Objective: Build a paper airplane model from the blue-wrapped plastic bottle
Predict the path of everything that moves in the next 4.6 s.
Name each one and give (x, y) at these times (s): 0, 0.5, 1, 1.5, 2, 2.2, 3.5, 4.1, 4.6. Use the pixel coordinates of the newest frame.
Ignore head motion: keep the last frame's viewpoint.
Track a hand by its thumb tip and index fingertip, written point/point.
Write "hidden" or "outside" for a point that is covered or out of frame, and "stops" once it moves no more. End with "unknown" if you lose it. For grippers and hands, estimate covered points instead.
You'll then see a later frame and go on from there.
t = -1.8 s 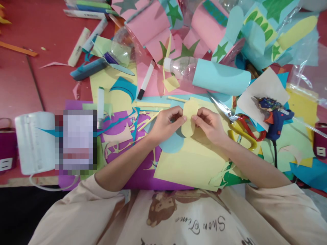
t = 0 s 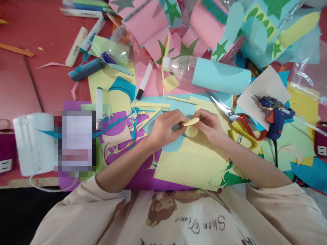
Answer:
yellow rounded paper cutout: (191, 124) (188, 120) (187, 114) (186, 113) (192, 113) (191, 113) (191, 113) (191, 115) (190, 112)
left hand: (187, 124)/(186, 126) (191, 120)/(183, 123) (192, 123)/(191, 117) (192, 121)/(188, 117) (186, 116)/(187, 101) (188, 117)/(188, 109) (188, 120)/(196, 115) (185, 119)/(195, 118) (190, 121)/(182, 99)
right hand: (189, 121)/(195, 125) (190, 120)/(193, 122) (193, 124)/(192, 128) (189, 121)/(194, 126) (194, 114)/(198, 120) (193, 116)/(199, 121) (193, 117)/(195, 120) (193, 116)/(198, 121) (191, 118)/(196, 120)

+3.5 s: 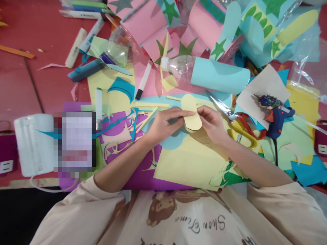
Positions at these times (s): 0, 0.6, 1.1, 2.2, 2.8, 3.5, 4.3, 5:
yellow rounded paper cutout: (191, 113) (190, 114) (189, 111) (190, 111) (189, 111) (189, 112) (187, 111) (194, 106)
left hand: (187, 119)/(195, 114) (184, 119)/(195, 117) (190, 121)/(181, 99) (191, 118)/(183, 121) (191, 116)/(183, 119) (191, 116)/(181, 121) (183, 113)/(177, 118) (193, 122)/(187, 117)

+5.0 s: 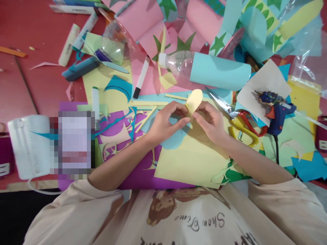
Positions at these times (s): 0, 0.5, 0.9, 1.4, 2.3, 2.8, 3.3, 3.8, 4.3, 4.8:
yellow rounded paper cutout: (193, 103) (188, 114) (188, 118) (190, 124) (188, 121) (187, 121) stops
left hand: (193, 120)/(186, 115) (186, 114)/(178, 120) (190, 117)/(188, 117) (189, 119)/(189, 119) (188, 120)/(187, 111) (186, 115)/(187, 115) (187, 118)/(188, 115) (190, 120)/(187, 121) stops
right hand: (193, 113)/(193, 115) (188, 116)/(193, 118) (188, 116)/(196, 121) (188, 117)/(191, 119) (190, 114)/(192, 117) (189, 115)/(192, 118) (190, 116)/(190, 119) (190, 118)/(189, 120) stops

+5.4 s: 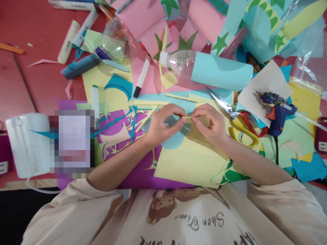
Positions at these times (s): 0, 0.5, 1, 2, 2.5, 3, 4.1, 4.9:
blue-wrapped plastic bottle: (207, 69) (207, 69) (207, 69) (207, 69) (207, 69) (207, 69) (207, 69) (215, 73)
left hand: (188, 118)/(186, 119) (184, 115)/(183, 119) (189, 119)/(187, 120) (187, 117)/(186, 120) (184, 114)/(182, 117) (182, 115)/(181, 118) (152, 98)/(169, 99) (137, 93)/(148, 97)
right hand: (192, 118)/(192, 121) (192, 116)/(195, 120) (190, 118)/(191, 120) (191, 118)/(192, 121) (195, 115)/(195, 118) (194, 115)/(194, 118) (204, 108)/(200, 102) (228, 91)/(232, 51)

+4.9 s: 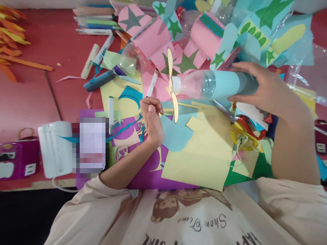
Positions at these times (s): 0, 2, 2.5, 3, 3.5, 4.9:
blue-wrapped plastic bottle: (215, 84) (190, 129) (189, 131) (194, 122) stops
left hand: (150, 103)/(158, 106) (186, 123)/(181, 94) (179, 114)/(177, 91) (188, 124)/(194, 110) (191, 127)/(197, 119) (193, 132)/(198, 119)
right hand: (226, 99)/(228, 66) (192, 149)/(197, 104) (191, 152)/(195, 104) (194, 141)/(202, 95) (275, 116)/(275, 120) unknown

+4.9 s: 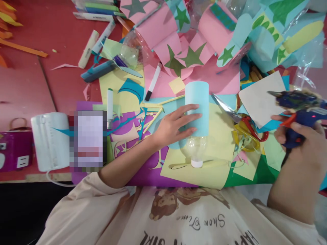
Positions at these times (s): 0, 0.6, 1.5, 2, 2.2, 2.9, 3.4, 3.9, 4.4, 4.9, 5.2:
yellow rounded paper cutout: hidden hidden hidden hidden hidden hidden hidden hidden (184, 115) (183, 112) (197, 121)
blue hot glue gun: hidden (246, 94) (251, 95) (251, 97) (243, 99) (251, 100) (255, 98) (295, 112) (290, 114) stops
left hand: (196, 130)/(203, 118) (197, 133)/(202, 119) (197, 132)/(203, 119) (198, 132)/(203, 119) (198, 132)/(203, 119) (197, 132)/(203, 119) (197, 132)/(203, 119) (198, 133)/(201, 109) (183, 113)/(185, 109) (181, 108)/(175, 109) (190, 118)/(182, 116)

